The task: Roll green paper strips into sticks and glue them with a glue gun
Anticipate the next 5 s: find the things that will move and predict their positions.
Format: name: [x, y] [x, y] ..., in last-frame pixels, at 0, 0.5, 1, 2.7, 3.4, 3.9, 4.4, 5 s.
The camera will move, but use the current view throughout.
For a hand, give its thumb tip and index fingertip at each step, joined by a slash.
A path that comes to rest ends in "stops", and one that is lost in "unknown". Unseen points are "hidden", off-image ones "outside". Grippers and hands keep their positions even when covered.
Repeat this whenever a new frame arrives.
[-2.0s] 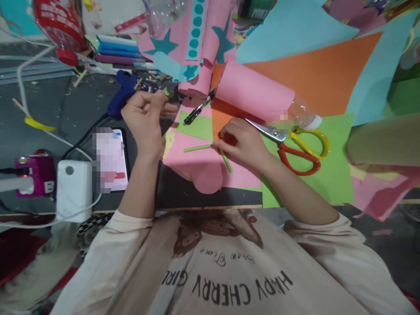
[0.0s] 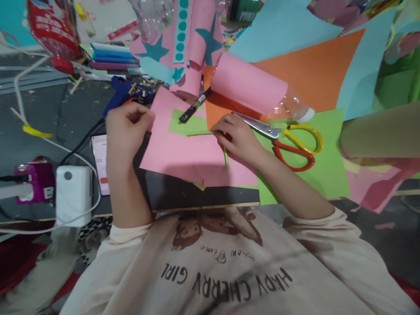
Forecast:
large pink paper sheet: [176, 144] [135, 125] [126, 153] hidden [328, 52] stops
rounded pink paper piece: hidden hidden hidden hidden [166, 155] [164, 202] [213, 131] [224, 113]
left hand: [152, 117]/[155, 119] [91, 118]/[83, 107] [83, 144]/[75, 137] [161, 155]/[151, 138] [180, 174]/[180, 155] [159, 208]/[171, 196] [219, 154]/[214, 117] [206, 125]/[195, 136]
right hand: [218, 133]/[209, 136] [214, 134]/[208, 138] [246, 103]/[246, 111] unknown

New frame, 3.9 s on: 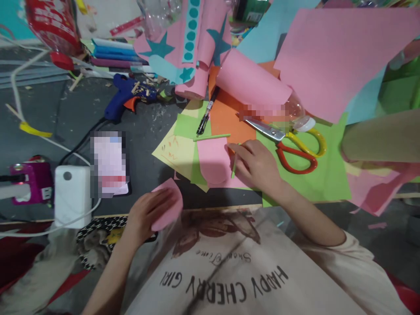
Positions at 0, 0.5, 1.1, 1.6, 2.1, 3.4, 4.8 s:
rounded pink paper piece: [167, 203] [219, 132] [231, 115] [254, 117] [254, 116] stops
blue hot glue gun: [129, 91] [129, 91] [129, 91] [129, 91] [129, 90] [164, 120] [167, 120]
left hand: [161, 209]/[173, 196] [224, 156]/[220, 119] [212, 127]/[199, 137] [152, 106]/[152, 104] [141, 112]/[117, 99] [171, 135]/[159, 125] [167, 134]/[161, 121]

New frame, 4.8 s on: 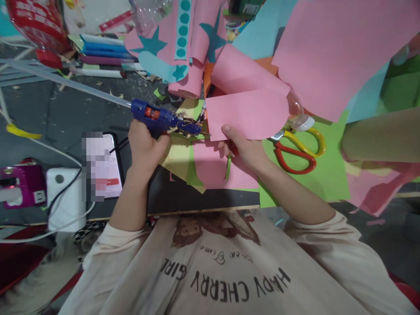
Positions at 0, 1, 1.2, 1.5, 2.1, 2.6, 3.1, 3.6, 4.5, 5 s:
rounded pink paper piece: [247, 116] [242, 119] [241, 119] [240, 121] [242, 119] [244, 119] [257, 112] [274, 107] [259, 110] [245, 122]
rolled green paper stick: [228, 164] [228, 164] [228, 164] [228, 164] [228, 164] [228, 164] [228, 164] [228, 164] [196, 118] [201, 123]
blue hot glue gun: [161, 120] [150, 113] [147, 112] [141, 108] [143, 109] [149, 113] [140, 105] [131, 97] [127, 100] [127, 100]
left hand: [162, 134]/[156, 122] [153, 128]/[147, 117] [152, 126]/[146, 114] [147, 124]/[140, 112] [149, 125]/[143, 116] [154, 127]/[149, 118] unknown
right hand: [217, 121]/[222, 150] [212, 130]/[223, 148] [212, 132]/[222, 148] [212, 133]/[221, 152] [213, 130]/[224, 149] [214, 127]/[223, 151] [224, 117]/[227, 146] [243, 109]/[239, 134] [230, 115]/[231, 140] [218, 129]/[219, 148]

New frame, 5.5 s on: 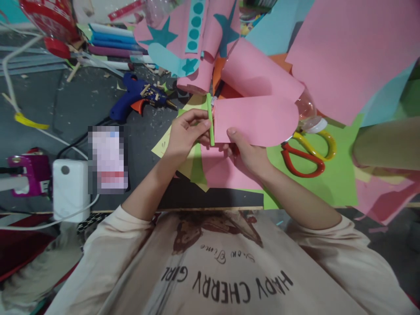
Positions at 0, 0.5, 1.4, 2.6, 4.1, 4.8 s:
rounded pink paper piece: [256, 121] [252, 124] [235, 119] [211, 153] [214, 153] [216, 153]
rolled green paper stick: [211, 120] [211, 121] [198, 118] [217, 132] [222, 131] [223, 129]
left hand: [215, 123]/[208, 122] [218, 126]/[208, 122] [206, 121]/[194, 123] [220, 136]/[210, 131] [215, 138]/[205, 104] [209, 143]/[199, 107]

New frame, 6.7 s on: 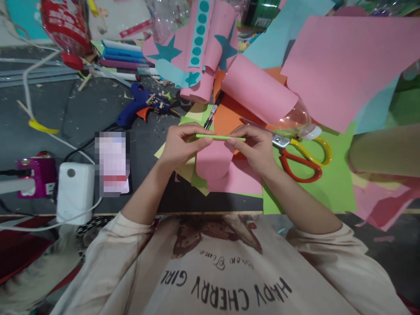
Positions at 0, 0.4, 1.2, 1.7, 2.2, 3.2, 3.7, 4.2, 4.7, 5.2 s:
rounded pink paper piece: [214, 158] [214, 158] [217, 157] [220, 157] [197, 139] [193, 164] stops
rolled green paper stick: [220, 137] [220, 137] [221, 134] [221, 136] [199, 110] [193, 147] stops
light green paper sheet: [309, 171] [309, 171] [309, 171] [309, 171] [309, 171] [306, 176] [303, 181] [297, 183] [250, 196] [217, 192]
left hand: [217, 143]/[215, 137] [216, 148]/[203, 131] [218, 138]/[212, 135] [218, 141]/[211, 135] [187, 115]/[178, 117] [218, 172]/[222, 152] [261, 197]/[271, 178] [261, 178]/[269, 168] [210, 188]/[219, 185] [170, 177]/[176, 171]
right hand: [224, 140]/[227, 145] [224, 140]/[226, 144] [224, 137]/[228, 139] [224, 136]/[229, 137] [248, 119]/[244, 124] [258, 173]/[269, 152] [262, 174]/[264, 182] [267, 167]/[257, 154] [267, 156]/[264, 138] [248, 161]/[245, 144]

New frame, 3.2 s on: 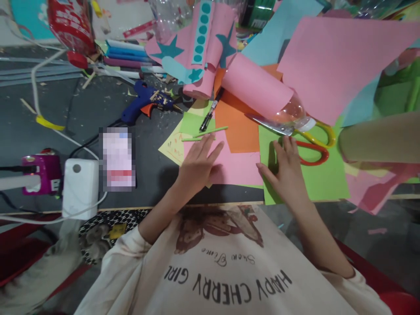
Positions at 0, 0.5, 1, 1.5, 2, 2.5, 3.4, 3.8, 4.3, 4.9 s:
light green paper sheet: [303, 164] [299, 168] [294, 171] [252, 180] [221, 181] [221, 176] [221, 174] [221, 151] [229, 161] [221, 170]
left hand: [220, 165]/[224, 146] [262, 185]/[270, 168] [261, 169]/[268, 160] [214, 178]/[221, 176] [174, 170]/[180, 165] [199, 163]/[201, 144] [184, 144]/[194, 131] [176, 133]/[178, 132] [188, 146]/[192, 137] [230, 192]/[238, 174]
right hand: [258, 165]/[267, 146] [261, 166]/[264, 174] [266, 158]/[256, 147] [265, 149]/[263, 132] [248, 154]/[245, 138] [251, 156]/[252, 138] [233, 150]/[224, 141] [257, 142]/[258, 140] [266, 172]/[270, 171] [240, 141]/[226, 142]

